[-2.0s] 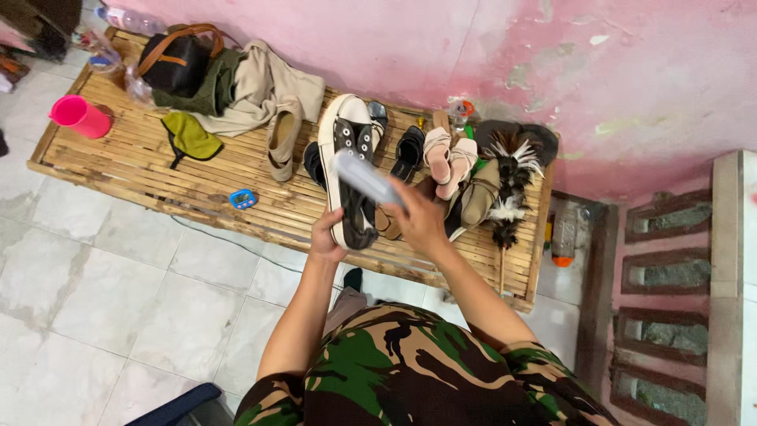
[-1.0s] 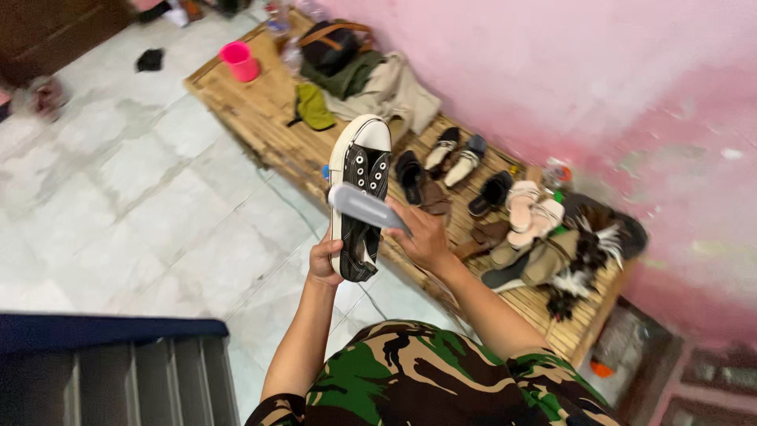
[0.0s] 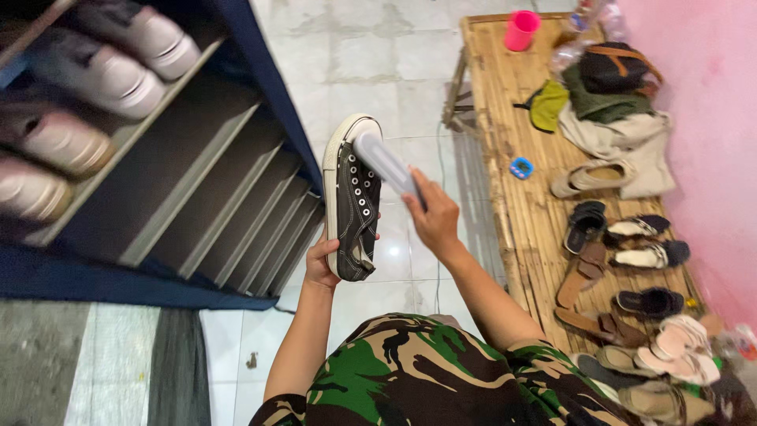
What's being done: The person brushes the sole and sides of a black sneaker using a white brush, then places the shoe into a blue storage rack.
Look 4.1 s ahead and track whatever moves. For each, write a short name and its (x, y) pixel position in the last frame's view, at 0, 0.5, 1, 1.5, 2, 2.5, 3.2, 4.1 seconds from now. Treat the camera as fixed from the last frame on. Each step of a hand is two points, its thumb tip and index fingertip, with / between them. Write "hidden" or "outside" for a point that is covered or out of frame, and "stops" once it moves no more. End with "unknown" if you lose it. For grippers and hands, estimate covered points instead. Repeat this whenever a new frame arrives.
black sneaker with white toe cap: (352, 198) (310, 209) (281, 219) (240, 234) (238, 259) (218, 277) (232, 269) (127, 298)
white shoe brush: (389, 169) (318, 208) (291, 223) (272, 199) (251, 200) (242, 262) (214, 201) (216, 275)
left hand: (336, 243)/(355, 202) (296, 259)/(307, 210) (277, 269)/(284, 222) (251, 290)/(247, 240) (258, 311)/(229, 267) (244, 322)/(211, 282) (263, 319)/(221, 285) (178, 326)/(137, 318)
right hand: (404, 194)/(415, 166) (342, 229)/(340, 194) (329, 233)/(320, 211) (310, 217)/(302, 192) (290, 226)/(282, 199) (284, 268)/(266, 244) (264, 222)/(250, 201) (273, 283)/(246, 260)

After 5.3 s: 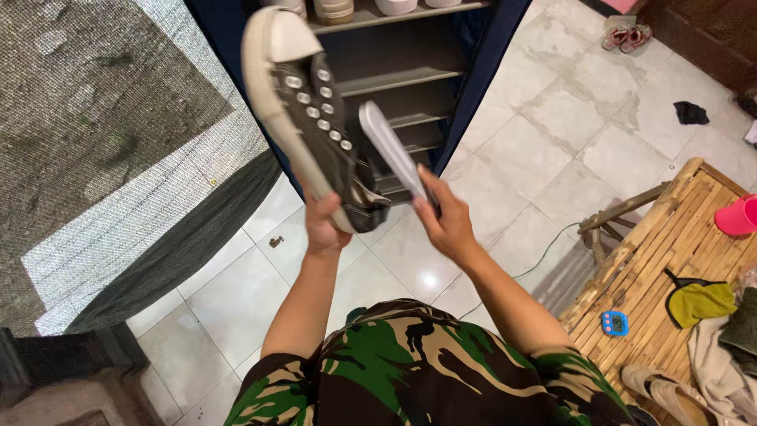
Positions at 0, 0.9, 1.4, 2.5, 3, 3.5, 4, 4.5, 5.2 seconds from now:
black sneaker with white toe cap: (312, 121) (352, 131) (385, 152) (425, 163) (425, 168) (414, 170) (376, 171) (421, 181) (429, 184)
white shoe brush: (396, 155) (392, 170) (422, 146) (465, 148) (469, 142) (453, 170) (436, 198) (441, 185) (428, 199)
left hand: (335, 197)/(310, 146) (352, 199)/(337, 149) (373, 214)/(360, 161) (424, 237)/(405, 157) (438, 241)/(397, 159) (429, 239)/(393, 170) (416, 225)/(376, 180) (430, 235)/(397, 187) (431, 240)/(403, 190)
right hand: (417, 203)/(423, 169) (416, 210)/(428, 180) (434, 197)/(447, 169) (478, 196)/(498, 171) (483, 188)/(507, 160) (465, 211)/(483, 183) (451, 232)/(466, 207) (458, 217)/(478, 196) (453, 223)/(466, 201)

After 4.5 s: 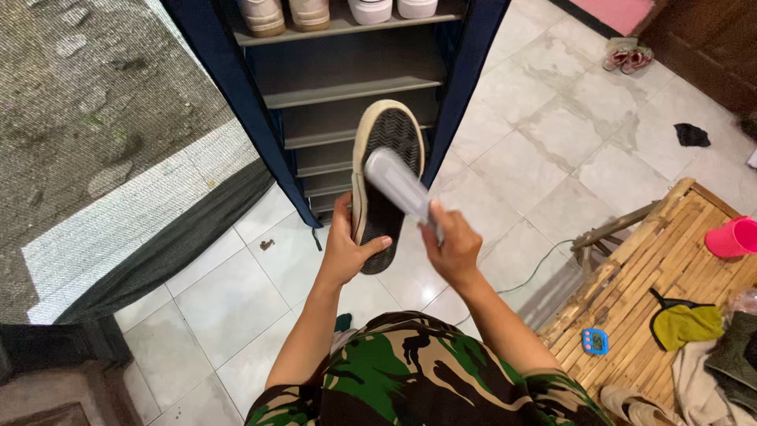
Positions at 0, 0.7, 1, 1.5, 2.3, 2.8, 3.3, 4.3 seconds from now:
black sneaker with white toe cap: (386, 186) (392, 189) (399, 194) (393, 189) (327, 167) (328, 163) (325, 162) (324, 157)
white shoe brush: (403, 191) (388, 203) (451, 146) (420, 180) (387, 212) (396, 200) (385, 222) (376, 248)
left hand: (393, 239)/(363, 191) (394, 244)/(368, 195) (399, 247)/(376, 201) (384, 225)/(368, 196) (313, 204)/(317, 187) (316, 202)/(318, 184) stops
right hand: (422, 223)/(436, 202) (414, 228)/(422, 206) (451, 194)/(476, 169) (430, 219)/(449, 196) (409, 246)/(416, 221) (409, 238)/(423, 213) (399, 257)/(412, 232) (390, 275)/(401, 251)

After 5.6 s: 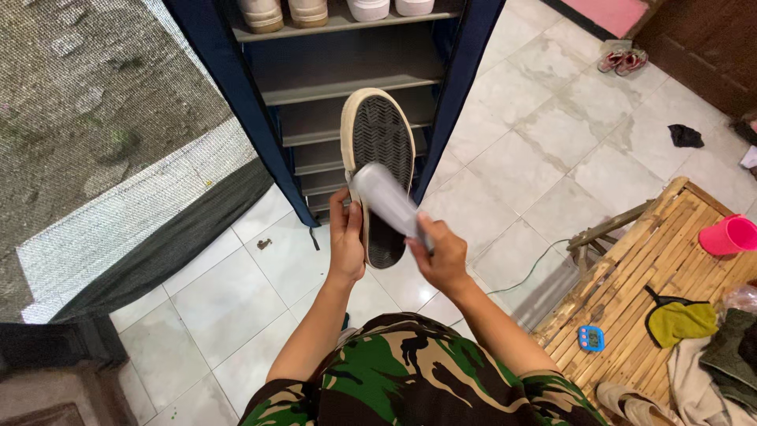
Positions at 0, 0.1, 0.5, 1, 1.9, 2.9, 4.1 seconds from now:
black sneaker with white toe cap: (380, 176) (383, 179) (387, 182) (388, 186) (356, 160) (295, 128) (370, 171)
white shoe brush: (392, 204) (392, 201) (408, 182) (408, 161) (391, 176) (345, 235) (393, 183)
left hand: (352, 204)/(356, 188) (355, 203)/(358, 190) (356, 205)/(361, 191) (357, 204)/(363, 190) (325, 186)/(334, 172) (275, 165)/(284, 151) (339, 195)/(343, 180)
right hand: (407, 237)/(423, 214) (413, 229)/(425, 210) (424, 217)/(439, 196) (423, 204)/(440, 178) (405, 213)/(420, 190) (370, 262)/(375, 237) (402, 220)/(420, 198)

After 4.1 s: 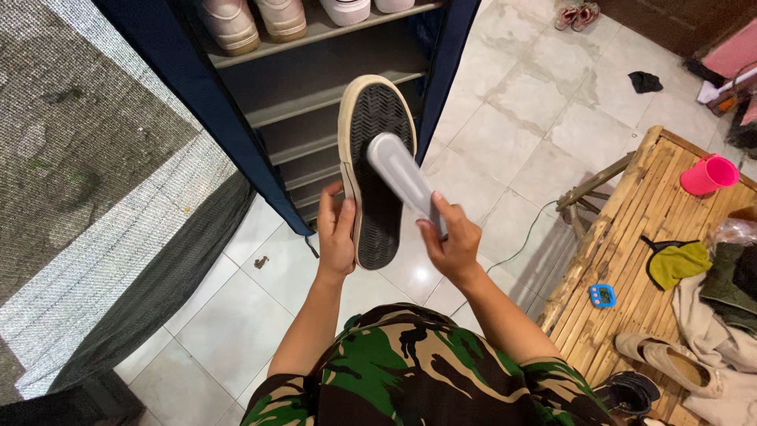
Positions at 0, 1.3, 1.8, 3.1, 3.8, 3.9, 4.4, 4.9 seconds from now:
black sneaker with white toe cap: (376, 172) (386, 184) (358, 168) (318, 168) (291, 160) (272, 160) (269, 160) (340, 173)
white shoe brush: (406, 181) (408, 146) (389, 184) (382, 196) (354, 206) (351, 227) (358, 235) (377, 173)
left hand: (349, 201)/(349, 185) (366, 206)/(362, 186) (335, 191)/(338, 178) (335, 208)/(310, 167) (283, 193)/(277, 157) (265, 197)/(259, 160) (273, 204)/(255, 164) (377, 233)/(322, 169)
right hand: (418, 217)/(438, 193) (424, 187)/(442, 159) (403, 223)/(419, 195) (401, 241)/(406, 205) (382, 242)/(379, 211) (382, 257)/(375, 226) (384, 265)/(381, 236) (400, 211)/(408, 184)

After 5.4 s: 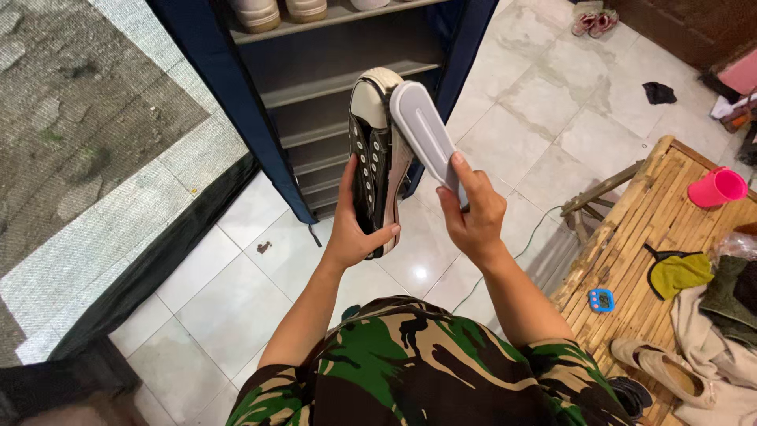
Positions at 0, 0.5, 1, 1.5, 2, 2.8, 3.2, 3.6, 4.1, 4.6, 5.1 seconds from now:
black sneaker with white toe cap: (378, 162) (376, 160) (331, 135) (302, 131) (301, 130) (392, 154) (385, 151) (386, 152) (397, 163) stops
white shoe brush: (427, 137) (406, 156) (374, 205) (365, 223) (371, 231) (390, 156) (382, 185) (388, 194) (451, 135) (415, 153) (414, 161)
left hand: (397, 228)/(354, 155) (394, 225)/(354, 152) (313, 188)/(313, 133) (296, 183)/(286, 133) (299, 184)/(287, 132) (384, 210)/(345, 154) (380, 215)/(336, 156) (379, 215)/(338, 157) (377, 215)/(356, 164) (364, 204)/(365, 168) (383, 213)/(349, 161)
right hand: (441, 185)/(459, 155) (431, 195)/(440, 167) (399, 242)/(402, 211) (395, 257)/(395, 226) (394, 254)/(395, 232) (424, 192)/(429, 165) (418, 213)/(420, 187) (420, 223)/(423, 198) (450, 182)/(464, 153) (442, 194)/(452, 159) (433, 203)/(441, 175)

